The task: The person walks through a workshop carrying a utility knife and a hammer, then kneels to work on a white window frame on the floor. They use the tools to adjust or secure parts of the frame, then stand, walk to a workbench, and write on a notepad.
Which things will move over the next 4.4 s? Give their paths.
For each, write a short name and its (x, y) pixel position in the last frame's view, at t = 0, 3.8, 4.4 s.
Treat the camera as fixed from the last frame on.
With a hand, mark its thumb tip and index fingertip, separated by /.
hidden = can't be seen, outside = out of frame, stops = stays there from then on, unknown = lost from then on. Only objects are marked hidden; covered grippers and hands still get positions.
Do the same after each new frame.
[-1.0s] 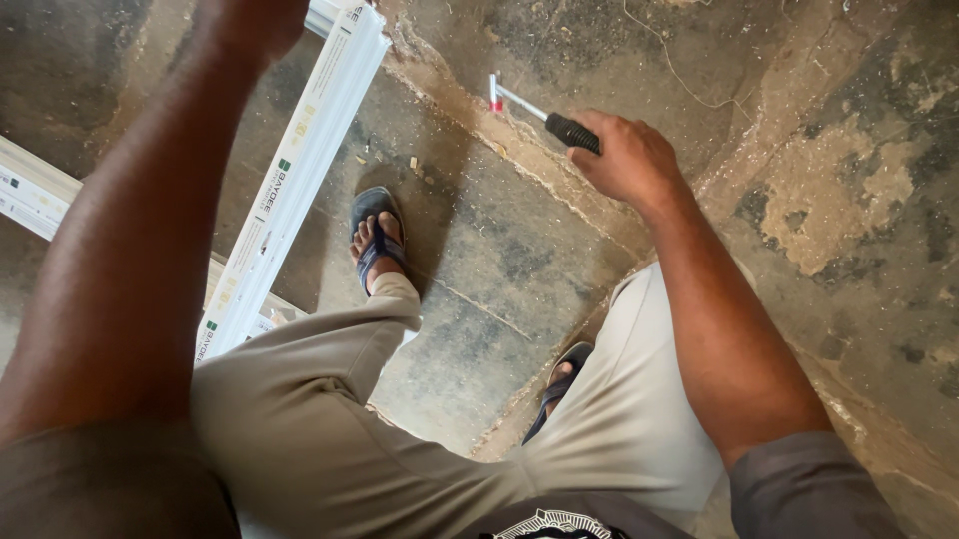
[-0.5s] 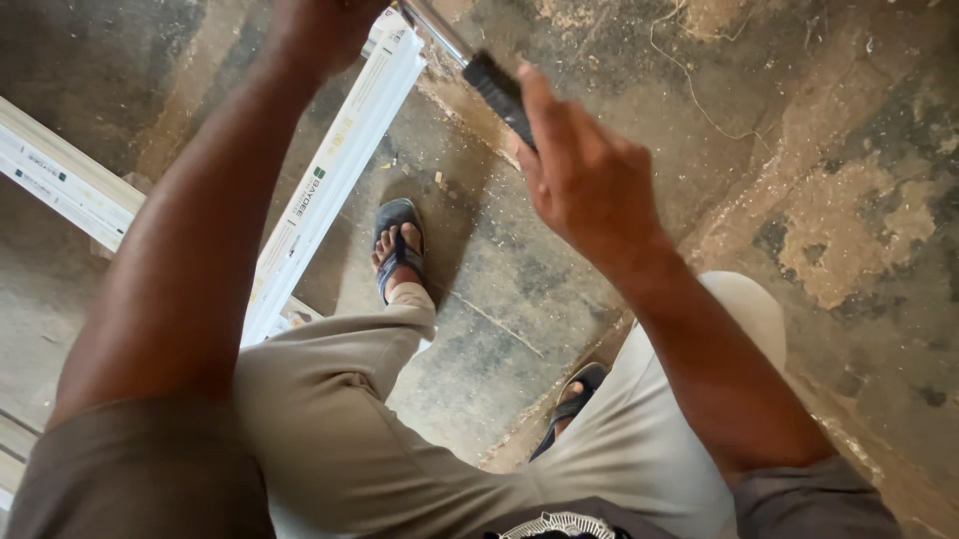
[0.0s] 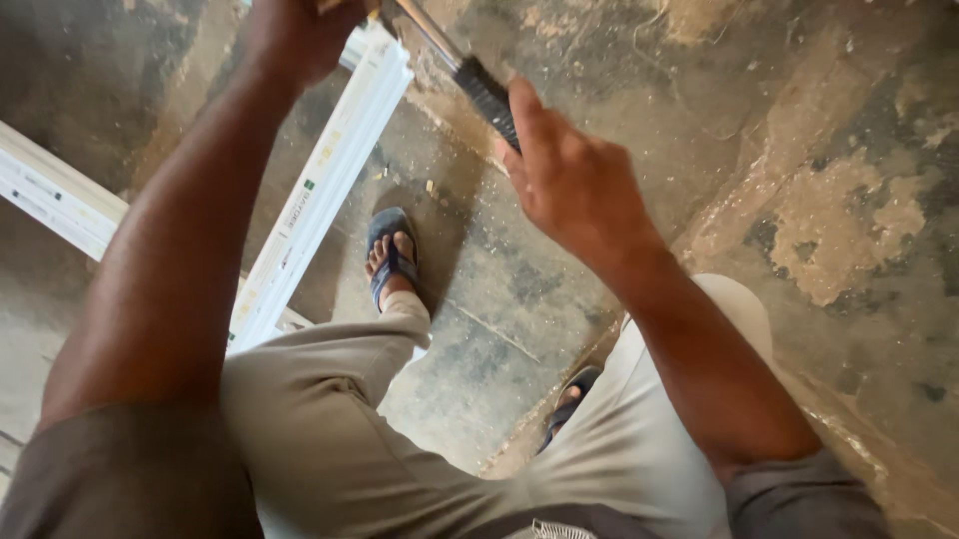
hammer with black grip: (462, 66) (538, 44) (502, 42)
yellow-handled chisel: hidden (372, 28) (344, 27)
right hand: (502, 149)/(523, 77) (521, 93)/(557, 37) (502, 108)/(528, 51)

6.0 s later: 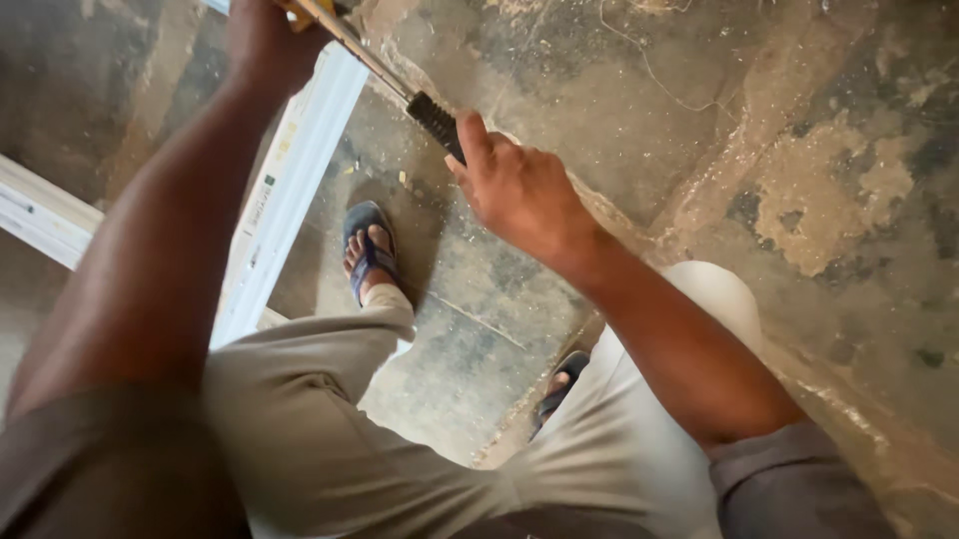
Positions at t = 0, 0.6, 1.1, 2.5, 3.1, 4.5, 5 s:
hammer with black grip: (406, 94) (432, 96) outside (468, 60) (500, 72) (486, 73) (507, 90)
yellow-handled chisel: (307, 13) (337, 36) (311, 6) (321, 24) (329, 19) (322, 14) (318, 25)
left hand: (334, 26)/outside (355, 56)/(330, 7) (333, 15)/outside (347, 29)/(337, 14) (346, 27)/(332, 11) (348, 27)/(338, 12) (345, 28)/(327, 10)
right hand: (440, 158)/(456, 102) (474, 152)/(491, 109) (494, 76)/(519, 37) (494, 130)/(509, 79) (484, 148)/(504, 90) (469, 147)/(494, 87) (470, 135)/(498, 80)

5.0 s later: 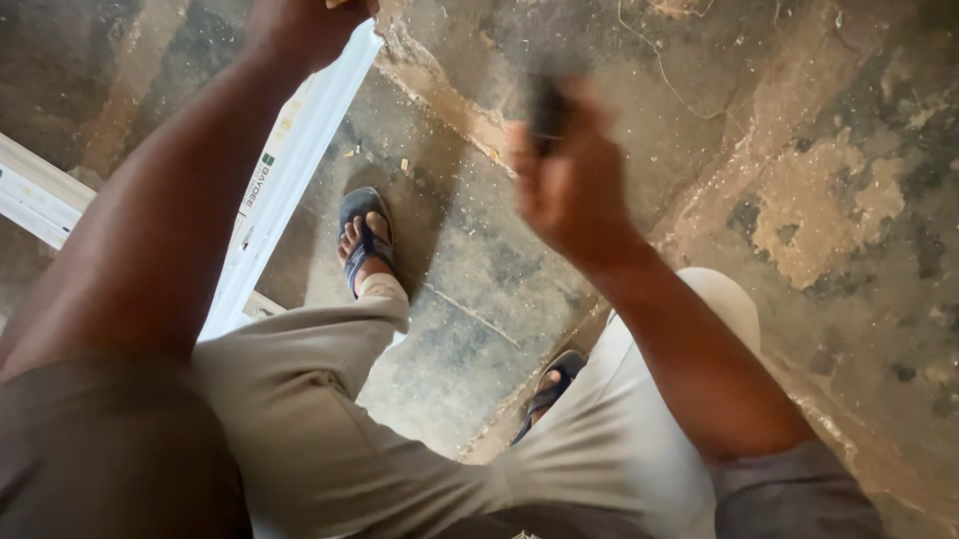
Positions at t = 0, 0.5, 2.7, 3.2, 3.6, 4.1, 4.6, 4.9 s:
hammer with black grip: (545, 93) (462, 82) (439, 88) (488, 71) (526, 40) (501, 47) stops
yellow-handled chisel: (342, 3) outside outside outside outside outside stops
right hand: (504, 135)/(537, 82) (492, 151)/(521, 104) (486, 164)/(511, 120) (503, 163)/(539, 121) (529, 134)/(562, 94) (511, 127)/(541, 91) (514, 122)/(542, 87) (515, 126)/(543, 95)

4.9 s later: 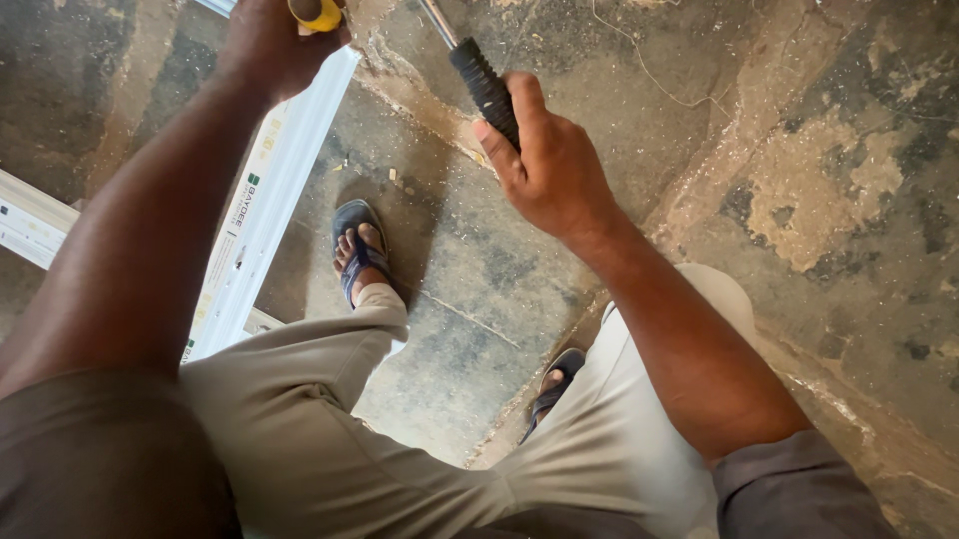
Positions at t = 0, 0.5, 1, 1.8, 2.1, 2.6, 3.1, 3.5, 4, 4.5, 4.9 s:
hammer with black grip: (458, 48) (454, 55) (442, 84) (474, 37) (476, 42) (464, 63) (423, 124) (420, 117) (420, 91) (469, 51) (473, 53)
yellow-handled chisel: (316, 13) (328, 13) (324, 18) (318, 25) (336, 36) (332, 35) (329, 37) (330, 49) (333, 43) (358, 88) (327, 33)
right hand: (480, 124)/(504, 92) (481, 141)/(504, 96) (471, 157)/(495, 119) (485, 110)/(513, 78) (491, 118)/(518, 93) (488, 135)/(512, 102) (461, 184)/(480, 142) (455, 176)/(479, 136) (463, 158)/(484, 117) (488, 121)/(515, 106) (491, 120)/(517, 104)

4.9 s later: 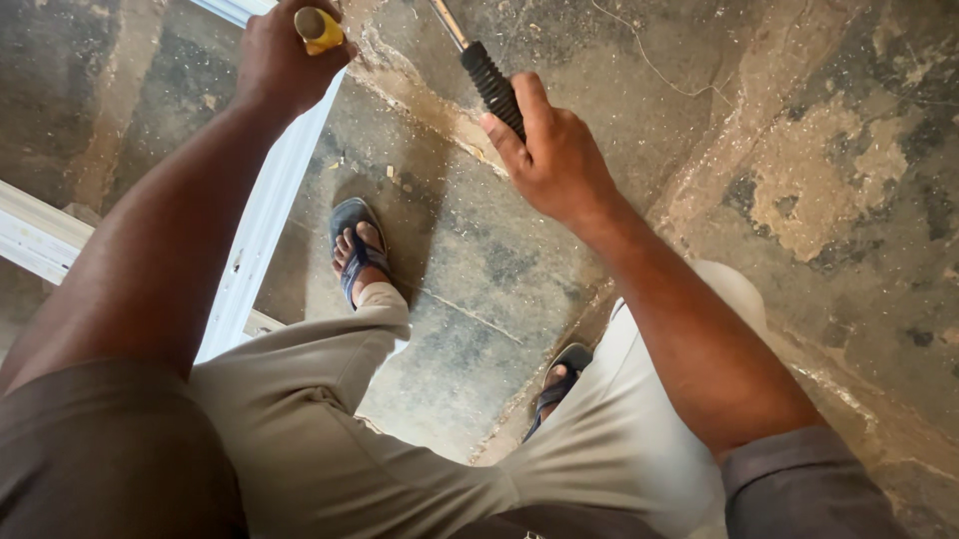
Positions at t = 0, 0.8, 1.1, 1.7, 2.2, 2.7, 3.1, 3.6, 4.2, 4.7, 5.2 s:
hammer with black grip: (466, 48) (463, 53) (464, 58) (415, 101) (440, 80) (466, 41) (463, 35) (436, 79) (428, 92) (418, 80) (445, 51)
yellow-handled chisel: (318, 30) (321, 37) (321, 38) (324, 37) (327, 29) (312, 18) (319, 20) (319, 20) (311, 21) (316, 23) (309, 12)
left hand: (353, 48)/(329, 20) (347, 57)/(330, 21) (347, 57)/(331, 25) (352, 54)/(332, 25) (352, 46)/(328, 12) (345, 42)/(319, 7) (347, 43)/(327, 9) (344, 43)/(321, 7) (342, 40)/(314, 6) (346, 49)/(321, 6) (346, 44)/(325, 21)
right hand: (486, 116)/(511, 99) (484, 119)/(508, 105) (486, 122)/(508, 106) (462, 173)/(483, 129) (474, 164)/(496, 131) (479, 131)/(501, 88) (481, 113)/(502, 84) (473, 161)/(494, 118) (453, 154)/(476, 105) (449, 147)/(475, 107) (470, 126)/(496, 90)

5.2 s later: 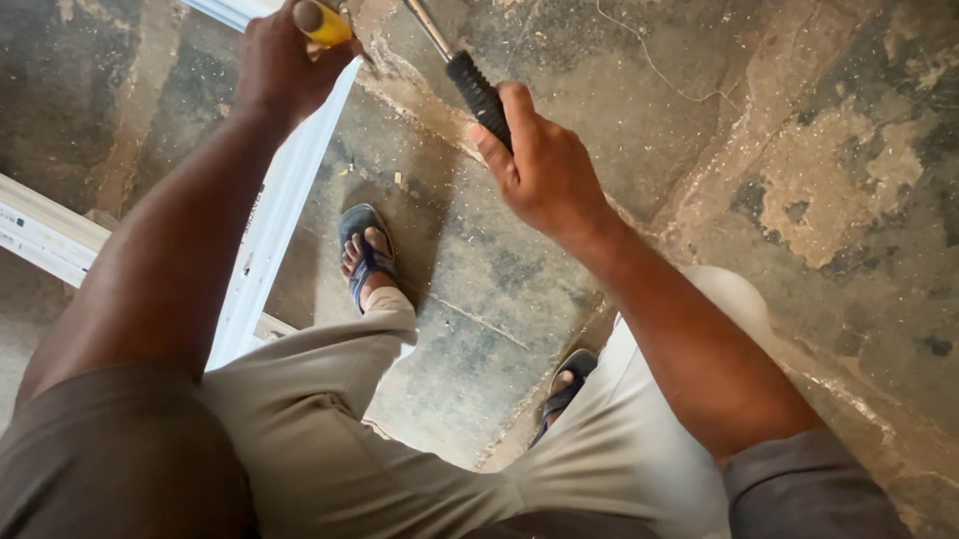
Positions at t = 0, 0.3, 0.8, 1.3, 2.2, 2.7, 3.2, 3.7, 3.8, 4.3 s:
hammer with black grip: (451, 58) (455, 61) (446, 67) (444, 70) (397, 119) (397, 119) (388, 108) (418, 111) (427, 108) (413, 92)
yellow-handled chisel: (322, 24) (341, 47) (335, 50) (350, 70) (344, 53) (319, 59) (327, 48) (330, 32) (325, 44) (324, 46)
left hand: (357, 54)/(337, 32) (363, 66)/(340, 33) (358, 68)/(340, 38) (363, 86)/(353, 54) (343, 70)/(344, 42) (345, 70)/(335, 40) (349, 58)/(333, 30) (346, 54)/(318, 23) (343, 60)/(320, 27) (341, 66)/(321, 27)
right hand: (475, 130)/(501, 95) (479, 131)/(503, 104) (472, 132)/(495, 105) (473, 136)/(494, 108) (452, 197)/(471, 152) (450, 186)/(469, 147) (445, 181)/(468, 131) (456, 183)/(478, 141) (457, 175)/(483, 129) (451, 170)/(474, 138)

